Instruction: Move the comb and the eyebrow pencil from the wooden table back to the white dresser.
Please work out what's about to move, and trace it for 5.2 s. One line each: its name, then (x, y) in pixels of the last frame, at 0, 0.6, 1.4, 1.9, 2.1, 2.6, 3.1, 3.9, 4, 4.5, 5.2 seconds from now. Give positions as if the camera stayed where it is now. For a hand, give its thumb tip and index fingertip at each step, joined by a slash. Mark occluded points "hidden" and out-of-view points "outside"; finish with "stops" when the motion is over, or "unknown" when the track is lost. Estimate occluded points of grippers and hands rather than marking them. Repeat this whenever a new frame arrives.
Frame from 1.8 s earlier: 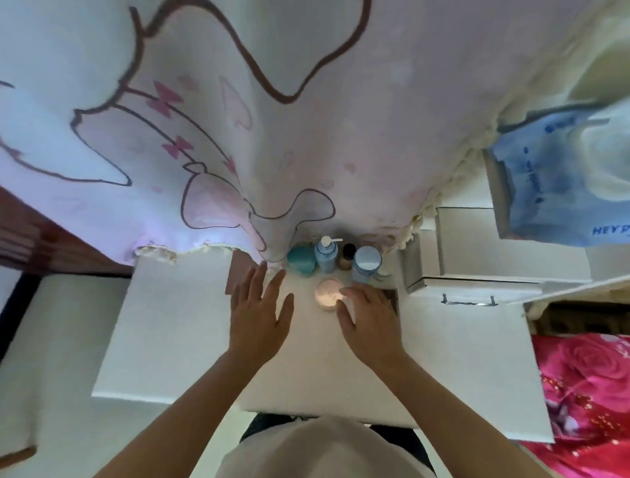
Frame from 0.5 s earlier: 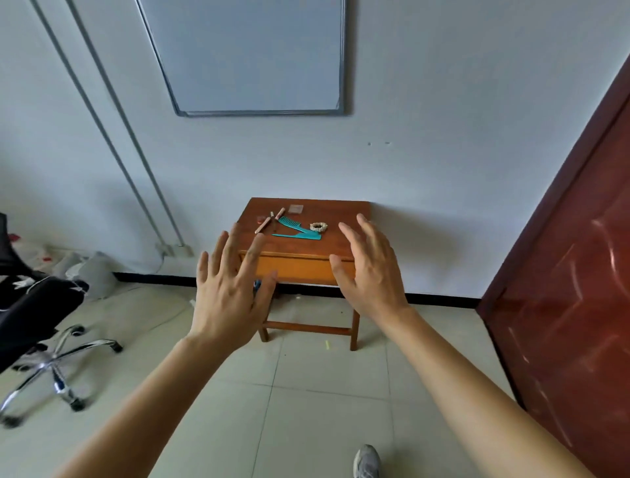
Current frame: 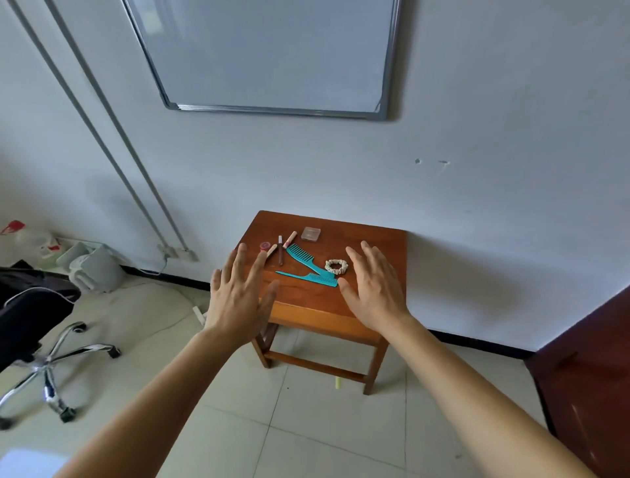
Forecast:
teal wide-tooth comb: (310, 263) (310, 263) (309, 262) (367, 215) (436, 221) outside hidden hidden hidden hidden hidden
gold cosmetic tube: (270, 251) (270, 251) (273, 251) (311, 201) (369, 187) (596, 345) hidden hidden hidden hidden hidden
left hand: (276, 282)/(262, 251) (271, 245)/(266, 229) (271, 259)/(275, 251) (304, 208)/(306, 194) (357, 197)/(362, 183) (565, 349)/(598, 333) unknown
right hand: (341, 280)/(350, 248) (312, 241)/(320, 221) (309, 272)/(312, 257) (365, 224)/(370, 216) (427, 232)/(433, 222) outside unknown

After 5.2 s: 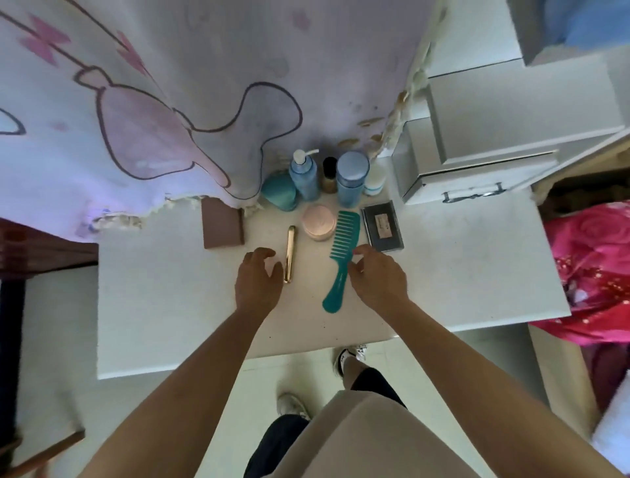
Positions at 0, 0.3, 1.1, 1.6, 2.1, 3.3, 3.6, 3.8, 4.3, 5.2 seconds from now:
left hand: (279, 263)/(275, 253) (177, 298)/(166, 278) unknown
right hand: (348, 261)/(354, 252) (280, 252)/(286, 251) outside outside outside outside outside outside outside outside

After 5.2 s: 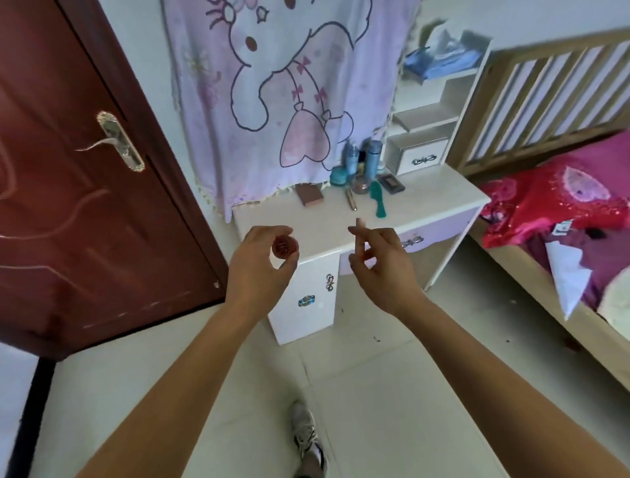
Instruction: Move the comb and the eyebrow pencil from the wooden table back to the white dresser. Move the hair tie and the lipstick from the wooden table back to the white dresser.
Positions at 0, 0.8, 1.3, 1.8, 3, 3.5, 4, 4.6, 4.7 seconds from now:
small round red cosmetic pot: (285, 246) (332, 183) (335, 205) stops
pale pink lipstick tube: (360, 238) (374, 177) hidden hidden hidden hidden hidden hidden hidden
left hand: (292, 255)/(290, 232) (338, 182)/(335, 178) (340, 202)/(338, 199) (324, 188)/(319, 182) outside unknown
right hand: (356, 256)/(351, 229) (370, 184)/(370, 173) (364, 202)/(358, 197) (355, 184)/(348, 178) outside unknown

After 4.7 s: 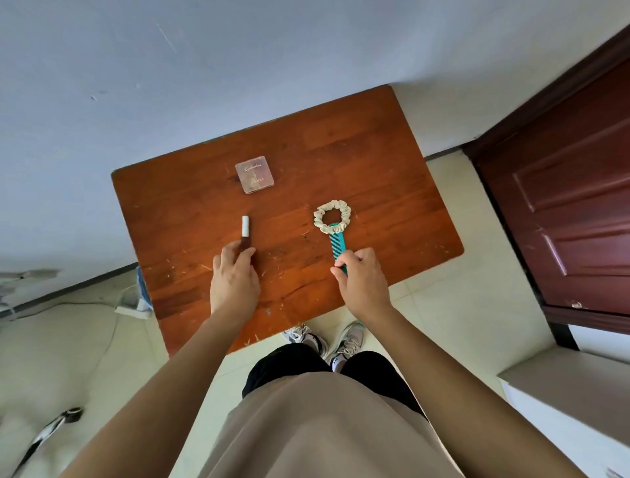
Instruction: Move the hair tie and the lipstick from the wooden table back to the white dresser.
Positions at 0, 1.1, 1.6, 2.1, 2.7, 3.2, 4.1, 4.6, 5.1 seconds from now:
dark red lip gloss with white cap: (245, 239) outside hidden outside outside outside outside stops
teal rat-tail comb: (341, 256) outside outside outside outside outside outside stops
left hand: (249, 266)/(250, 250) outside unknown
right hand: (333, 267)/(339, 261) outside unknown

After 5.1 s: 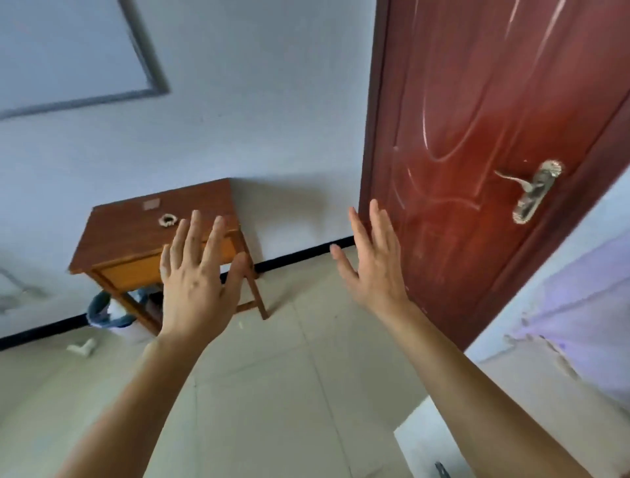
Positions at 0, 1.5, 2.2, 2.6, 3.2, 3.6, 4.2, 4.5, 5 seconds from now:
clear square eyeshadow case: (152, 204) (152, 204) (148, 206) (143, 206) (215, 151) (277, 171) (358, 330) (459, 428) outside
cream scrunchie hair tie: (167, 220) (167, 220) (162, 221) (174, 216) (243, 170) (284, 210) (353, 446) outside outside
left hand: (243, 259)/(222, 221) (123, 197)/(115, 189) (145, 210)/(150, 203) (141, 210)/(144, 203) (209, 159)/(213, 143) (263, 176)/(275, 162) (333, 332)/(364, 325) (427, 422)/(475, 427) outside
right hand: (338, 248)/(356, 213) (153, 190)/(155, 172) (157, 220)/(161, 217) (168, 210)/(174, 209) (239, 160)/(241, 160) (281, 196)/(282, 193) (359, 439)/(360, 438) outside outside

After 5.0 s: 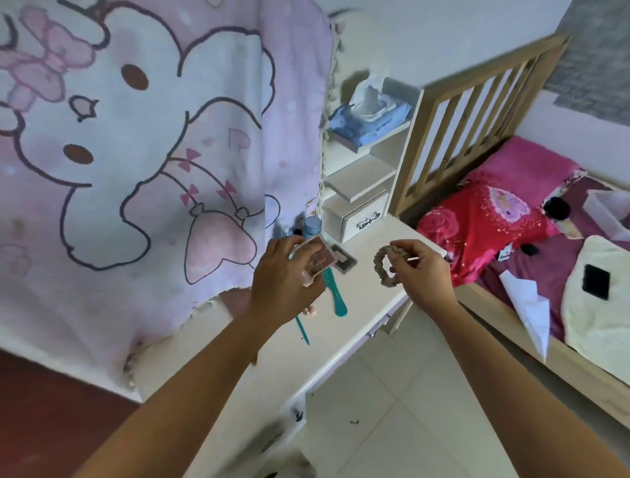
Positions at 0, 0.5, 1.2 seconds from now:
clear square eyeshadow case: (315, 258) (352, 249) (363, 279)
cream scrunchie hair tie: (390, 265) (388, 231) (369, 255)
left hand: (319, 280)/(316, 246) (356, 263)/(349, 245) (374, 292)/(362, 280)
right hand: (391, 252)/(391, 247) (389, 216)/(387, 215) (376, 253)/(368, 245)

